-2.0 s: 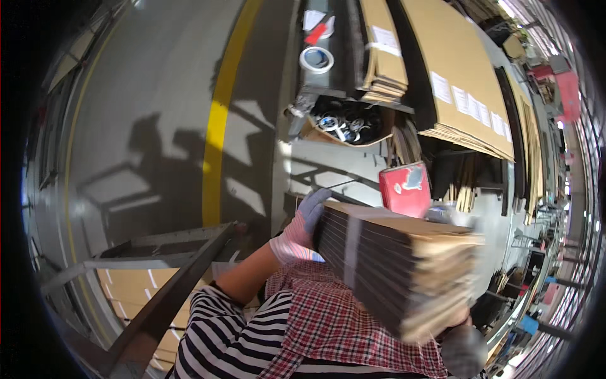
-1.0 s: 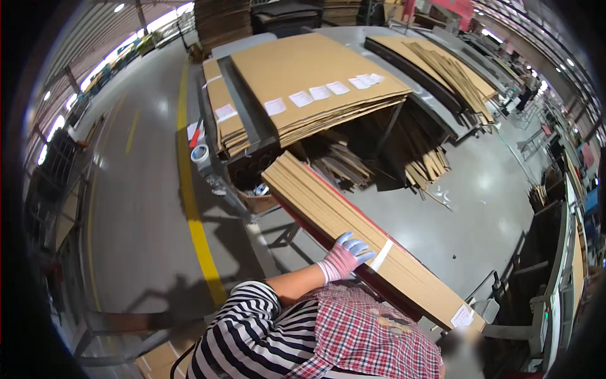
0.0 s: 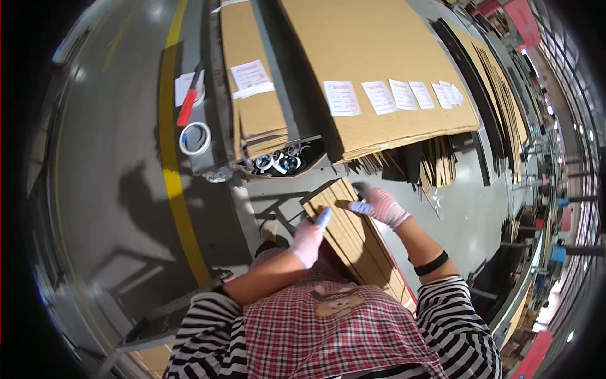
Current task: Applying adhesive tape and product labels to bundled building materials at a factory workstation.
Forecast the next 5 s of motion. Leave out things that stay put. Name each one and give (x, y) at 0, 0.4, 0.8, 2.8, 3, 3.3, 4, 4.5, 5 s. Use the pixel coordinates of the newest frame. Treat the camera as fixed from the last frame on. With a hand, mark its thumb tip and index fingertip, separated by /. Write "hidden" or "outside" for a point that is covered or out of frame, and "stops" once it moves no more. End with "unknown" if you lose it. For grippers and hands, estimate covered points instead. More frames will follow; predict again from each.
bundle of long brown strips: (362, 244) (396, 260) (396, 260) (374, 252) (375, 251) (367, 243) (331, 175) (270, 44) (225, 24)
roll of white adhesive tape: (362, 193) (375, 218) (372, 221) (344, 181) (345, 179) (373, 205) hidden hidden (292, 68)
left hand: (328, 212)/(314, 209) (342, 212)/(350, 201) (345, 206)/(349, 202) (339, 205)/(322, 188) (337, 214)/(325, 189) (318, 214)/(299, 188) (330, 223)/(310, 186) (260, 15)/(260, 23) (221, 42)/(219, 41)
right hand: (348, 211)/(357, 189) (391, 252)/(370, 212) (390, 248)/(376, 238) (341, 193)/(342, 187) (341, 190)/(339, 186) (367, 213)/(369, 195) (396, 286)/(379, 243) (364, 220)/(356, 175) (282, 77)/(283, 81)

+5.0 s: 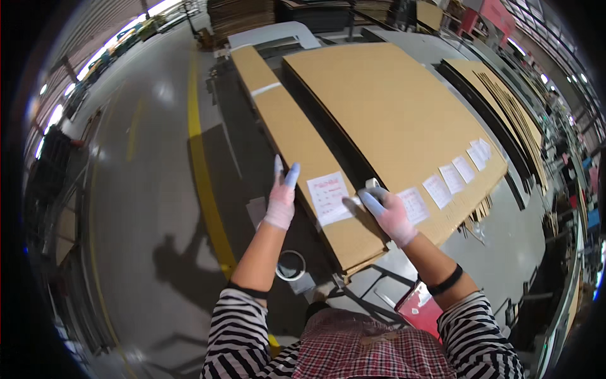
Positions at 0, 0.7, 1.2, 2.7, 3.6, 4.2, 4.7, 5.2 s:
bundle of long brown strips: (298, 147) (311, 154) stops
bundle of long brown strips: hidden hidden (412, 202) (412, 202) (412, 202) (403, 207) (404, 206) (389, 200)
roll of white adhesive tape: (375, 189) (462, 298) (459, 286) (483, 269) (447, 281) (443, 245) (378, 292) (436, 249)
left hand: (297, 166)/(285, 157) (352, 240)/(351, 237) (386, 208)/(389, 196) (484, 282)/(486, 260) (453, 290)/(448, 293) (383, 279)/(380, 274) (391, 289)/(391, 280) (427, 275)/(406, 255)
right hand: (369, 200)/(366, 200) (458, 293)/(456, 301) (446, 276)/(439, 264) (484, 289)/(485, 277) (467, 287)/(466, 281) (427, 292)/(439, 259) (426, 292)/(438, 259) (450, 260)/(438, 249)

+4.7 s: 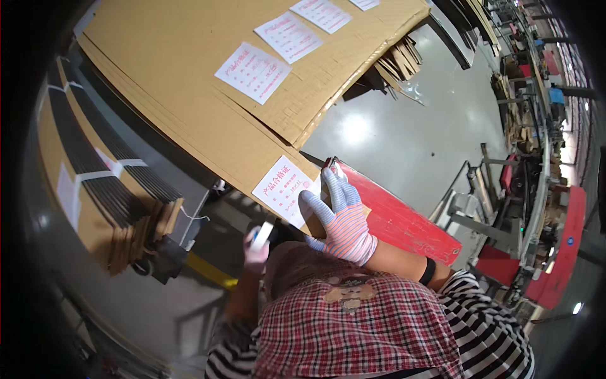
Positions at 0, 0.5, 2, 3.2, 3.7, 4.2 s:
bundle of long brown strips: (208, 133) (204, 124) (303, 184) (266, 164) (275, 171) (263, 167)
roll of white adhesive tape: (261, 237) (307, 166) (364, 167) (325, 159) (278, 248) (328, 142)
left hand: (271, 233)/(270, 218) (314, 202)/(274, 180) (303, 184)/(275, 176) (286, 185)/(289, 172) (291, 242)/(286, 226) (332, 190)/(301, 171)
right hand: (312, 238)/(307, 190) (334, 183)/(306, 171) (366, 181)/(362, 175) (320, 231)/(314, 191) (316, 230)/(311, 188) (328, 166)/(324, 151)

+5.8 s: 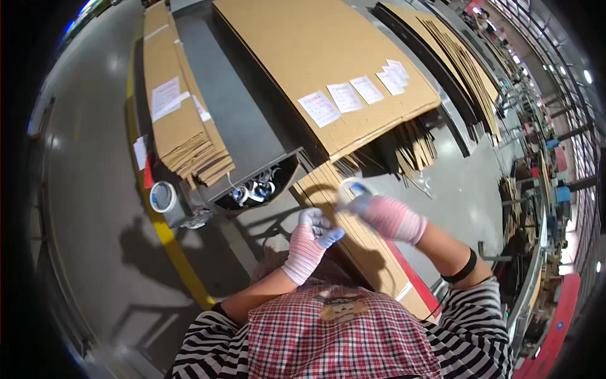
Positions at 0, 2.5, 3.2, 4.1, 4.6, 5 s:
bundle of long brown strips: (365, 242) (361, 237) (391, 275) (293, 291) (276, 290) (450, 337)
roll of white adhesive tape: (354, 194) (365, 171) hidden (329, 284) (305, 275) (545, 331)
left hand: (331, 223)/(315, 211) (359, 215)/(357, 208) (385, 308)/(416, 291) (297, 314)/(280, 273) (244, 271)/(269, 265) (310, 311)/(315, 277)
right hand: (367, 214)/(345, 199) (362, 180)/(362, 179) (384, 344)/(380, 337) (314, 319)/(315, 275) (291, 312)/(279, 281) (521, 345)/(501, 333)

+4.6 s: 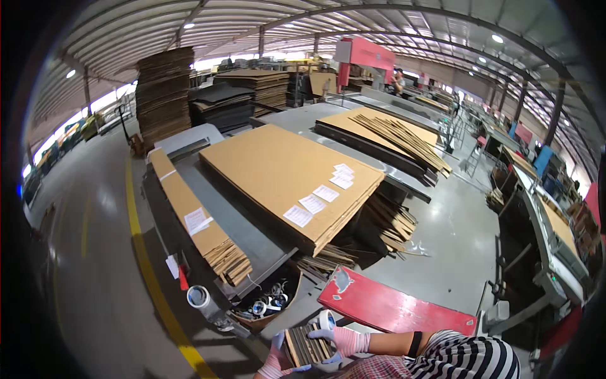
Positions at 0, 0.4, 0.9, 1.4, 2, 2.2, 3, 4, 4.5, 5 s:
bundle of long brown strips: (308, 346) (464, 305) (408, 298) (280, 250) (226, 210) (236, 215) stops
bundle of long brown strips: hidden hidden hidden hidden hidden hidden (278, 212) (318, 199) (294, 230) (297, 219)
roll of white adhesive tape: (326, 322) (526, 230) hidden hidden (404, 291) (414, 273) (380, 267) (386, 238) (349, 248) (344, 254)
left hand: (278, 336)/(298, 334) (342, 357)/(336, 328) (402, 323)/(430, 285) (316, 279)/(326, 259) (269, 265)/(266, 244) (280, 249)/(271, 229) (305, 238)/(306, 232) (382, 238)/(376, 230) (329, 276)/(327, 282) (325, 290)/(324, 281)
right hand: (326, 361)/(308, 336) (513, 256)/(482, 264) (474, 324)/(457, 328) (371, 318)/(369, 307) (399, 290)/(404, 295) (401, 283)/(403, 282) (355, 250)/(331, 257) (392, 245)/(389, 237) (353, 243)/(349, 240) (344, 280)/(341, 253)

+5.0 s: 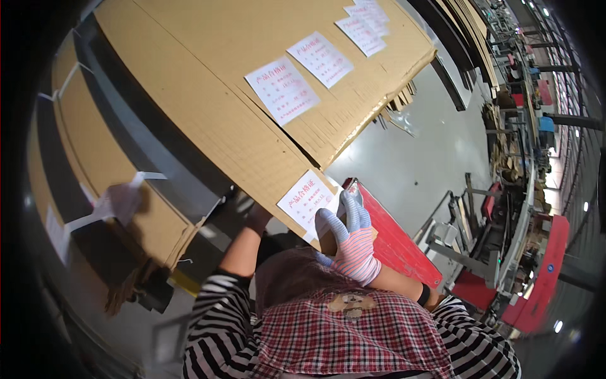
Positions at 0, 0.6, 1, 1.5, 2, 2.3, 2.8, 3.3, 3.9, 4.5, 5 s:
bundle of long brown strips: (232, 133) (242, 122) (220, 131) (231, 124) (332, 202) (329, 200) (307, 197) (266, 189) (292, 181) (295, 169) (296, 169)
roll of white adhesive tape: (325, 177) (312, 202) (334, 169) (339, 158) (377, 199) (387, 188) (356, 158) (328, 180) (287, 258) (352, 169) (356, 163)
left hand: (282, 197)/(282, 183) (331, 225)/(306, 206) (333, 216)/(298, 188) (270, 197)/(262, 187) (303, 209)/(279, 194) (314, 214)/(282, 200) (309, 251)/(306, 256) (290, 211)/(285, 205) (292, 247)/(296, 237) (348, 212)/(323, 199) (317, 217)/(299, 214)
right hand: (319, 252)/(324, 209) (322, 240)/(339, 193) (339, 186)/(336, 173) (347, 175)/(342, 164) (378, 219)/(374, 211) (381, 209)/(378, 197) (355, 190)/(339, 180) (330, 250)/(335, 207) (328, 247)/(336, 206) (348, 188)/(342, 178) (355, 177)/(347, 168)

